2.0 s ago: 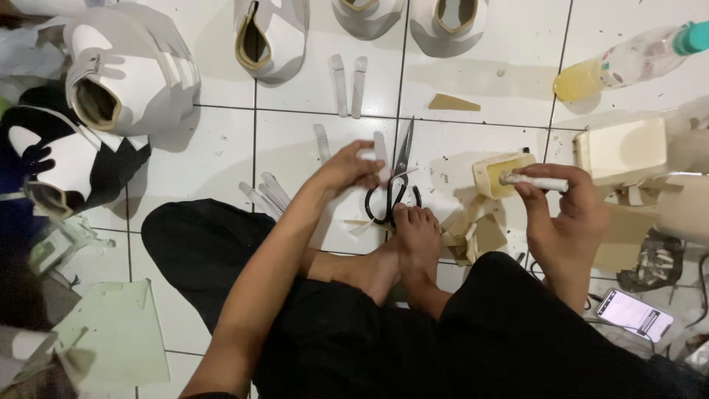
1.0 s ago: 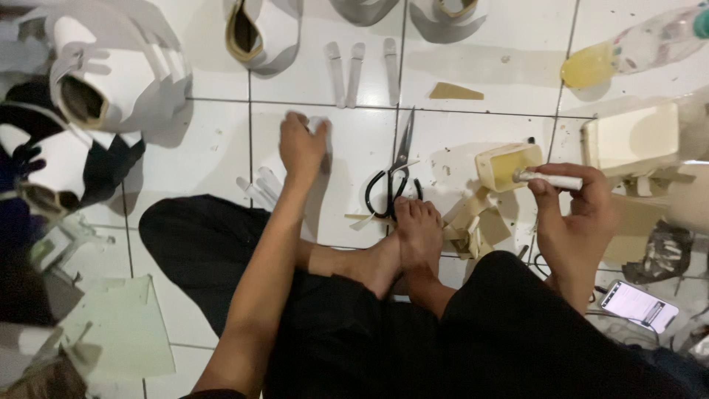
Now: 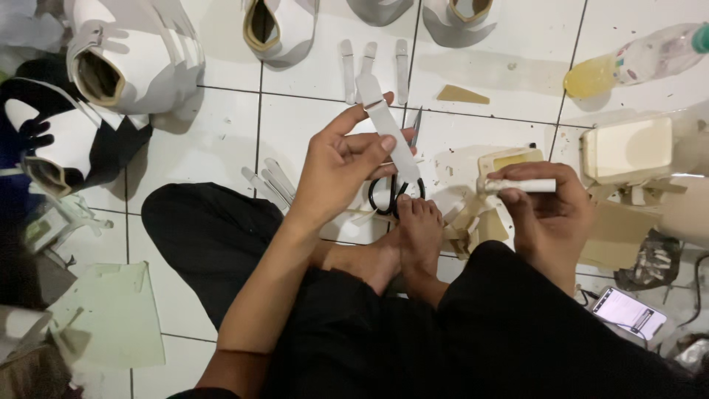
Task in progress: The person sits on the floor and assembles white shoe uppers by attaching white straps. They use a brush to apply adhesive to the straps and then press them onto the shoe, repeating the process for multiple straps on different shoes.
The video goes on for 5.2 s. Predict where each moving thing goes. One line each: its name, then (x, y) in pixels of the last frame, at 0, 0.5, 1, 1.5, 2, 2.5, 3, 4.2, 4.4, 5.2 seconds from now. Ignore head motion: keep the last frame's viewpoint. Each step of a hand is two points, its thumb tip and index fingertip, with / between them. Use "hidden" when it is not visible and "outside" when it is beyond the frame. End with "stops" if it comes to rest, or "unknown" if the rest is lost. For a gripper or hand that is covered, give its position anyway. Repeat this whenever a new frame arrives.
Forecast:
white glue brush: (518, 185) (489, 185) (449, 188) (452, 185) (560, 180) (485, 171) (461, 178) (483, 192) (484, 140) (551, 159)
white shoe strap: (389, 130) (412, 132) (406, 133) (405, 136) (400, 140) (411, 189) (413, 195) (417, 186) (420, 195) (420, 71)
left hand: (395, 147)/(391, 103) (420, 154)/(415, 112) (412, 147)/(405, 113) (410, 151)/(407, 122) (394, 132)/(402, 123) (433, 180)/(437, 177) (437, 188)/(441, 182) (430, 180)/(435, 175) (438, 188)/(440, 183) (412, 59)/(415, 59)
right hand: (505, 188)/(516, 184) (479, 194)/(487, 183) (442, 198)/(441, 186) (442, 191)/(442, 182) (534, 183)/(562, 182) (469, 179)/(480, 168) (451, 181)/(450, 176) (464, 195)/(465, 188) (475, 150)/(473, 137) (543, 165)/(548, 160)

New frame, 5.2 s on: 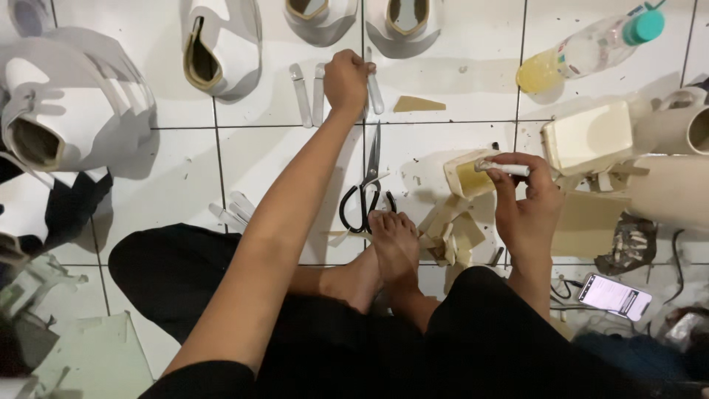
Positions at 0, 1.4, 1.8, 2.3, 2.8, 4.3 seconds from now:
white glue brush: (503, 167) (510, 189) (460, 191) (422, 153) (409, 117) hidden
white shoe strap: (300, 95) (300, 95) (300, 95) (300, 95) (300, 95) (426, 167)
left hand: (363, 75)/(365, 74) (234, 210)/(216, 209) (225, 199)/(234, 212) (237, 199)/(238, 217) (259, 154)/(269, 160) (391, 140)/(364, 105)
right hand: (496, 174)/(501, 168) (504, 193)/(507, 190) (450, 197)/(455, 193) (428, 159)/(427, 154) (417, 131)/(425, 130) (425, 155)/(419, 158)

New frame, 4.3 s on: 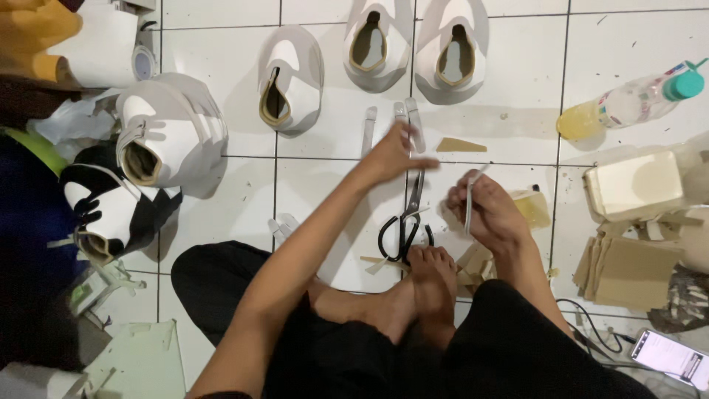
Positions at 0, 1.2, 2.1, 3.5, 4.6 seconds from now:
white shoe strap: (470, 199) (404, 292) (399, 276) (457, 261) (455, 254)
white and grey shoe upper: (377, 44) (364, 229) (376, 210) (389, 243) (390, 253)
left hand: (439, 172)/(414, 141) (322, 184)/(347, 190) (363, 196)/(376, 184) (414, 291)/(394, 241) (401, 266)/(380, 221)
right hand: (471, 187)/(465, 189) (405, 331)/(400, 327) (396, 305)/(391, 302) (447, 284)/(451, 283) (451, 285)/(456, 272)

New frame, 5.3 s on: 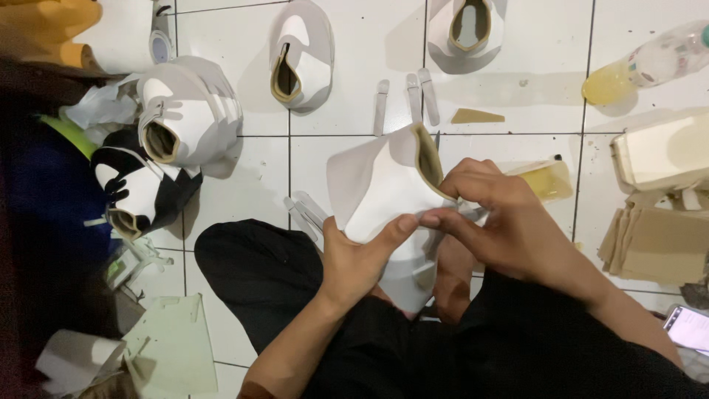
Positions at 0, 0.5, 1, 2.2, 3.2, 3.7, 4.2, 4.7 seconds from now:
white shoe strap: (456, 213) (450, 211) (453, 233) (443, 210) (461, 221) (455, 237) (448, 239) (449, 218)
white and grey shoe upper: (393, 211) (391, 208) (376, 232) (416, 157) (427, 155) (427, 159) (427, 161) (411, 155)
left hand: (410, 223)/(403, 208) (391, 209)/(391, 187) (275, 232)/(388, 249) (404, 223)/(416, 202) (415, 212)/(435, 198) (417, 228)/(437, 212) (415, 232)/(429, 216) (416, 229)/(426, 183)
right hand: (428, 223)/(445, 225) (425, 227)/(425, 219) (472, 231)/(460, 224) (447, 221)/(446, 200) (476, 244)/(474, 230) (469, 256)/(464, 244) (461, 252)/(459, 245) (501, 217)/(480, 219)

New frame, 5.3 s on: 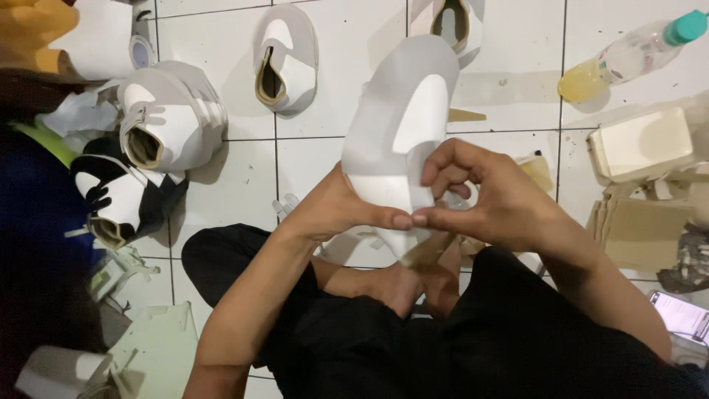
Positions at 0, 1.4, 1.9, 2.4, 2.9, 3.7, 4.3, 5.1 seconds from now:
white shoe strap: (423, 211) (410, 207) (412, 168) (352, 202) (328, 212) (394, 179) (394, 162) (420, 194)
white shoe strap: (365, 111) (365, 111) (365, 111) (365, 111) (365, 106) (424, 191) (453, 166) (406, 226)
white and grey shoe upper: (401, 150) (392, 151) (356, 171) (316, 202) (273, 203) (339, 206) (375, 201) (385, 219)
left hand: (413, 231)/(425, 176) (383, 220)/(391, 174) (371, 191)/(364, 191) (299, 206)/(305, 195) (255, 222)/(254, 201) (327, 192)/(350, 176) (367, 196)/(391, 174) (368, 222)/(391, 220)
right hand: (417, 228)/(427, 195) (425, 185)/(414, 156) (393, 183)/(399, 183) (346, 230)/(359, 218) (359, 109)/(375, 81) (432, 188)/(425, 199) (466, 177)/(462, 166) (416, 248)/(421, 224)

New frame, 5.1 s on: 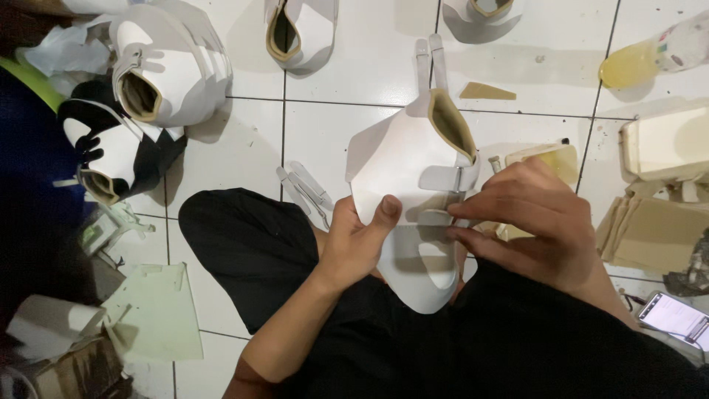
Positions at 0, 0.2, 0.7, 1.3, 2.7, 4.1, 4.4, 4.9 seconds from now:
white shoe strap: (452, 178) (457, 183) (461, 193) (460, 193) (441, 187) (441, 247) (447, 270) (453, 266)
white shoe strap: (445, 217) (445, 224) (447, 229) (446, 229) (476, 214) (457, 218) (492, 242) (463, 243)
white and grey shoe upper: (410, 202) (414, 206) (417, 208) (416, 209) (410, 201) (434, 148) (446, 167) (447, 166)
left hand: (393, 204)/(413, 203) (396, 211)/(416, 208) (399, 219)/(416, 227) (399, 221)/(415, 225) (433, 224)/(409, 199) (425, 179)/(412, 205) (439, 205)/(392, 235) (450, 189)/(390, 228)
right hand: (445, 238)/(455, 214) (443, 244)/(457, 220) (449, 247)/(463, 221) (447, 240)/(462, 218) (465, 228)/(475, 207) (457, 235)/(470, 200) (503, 252)/(506, 236) (472, 254)/(478, 232)

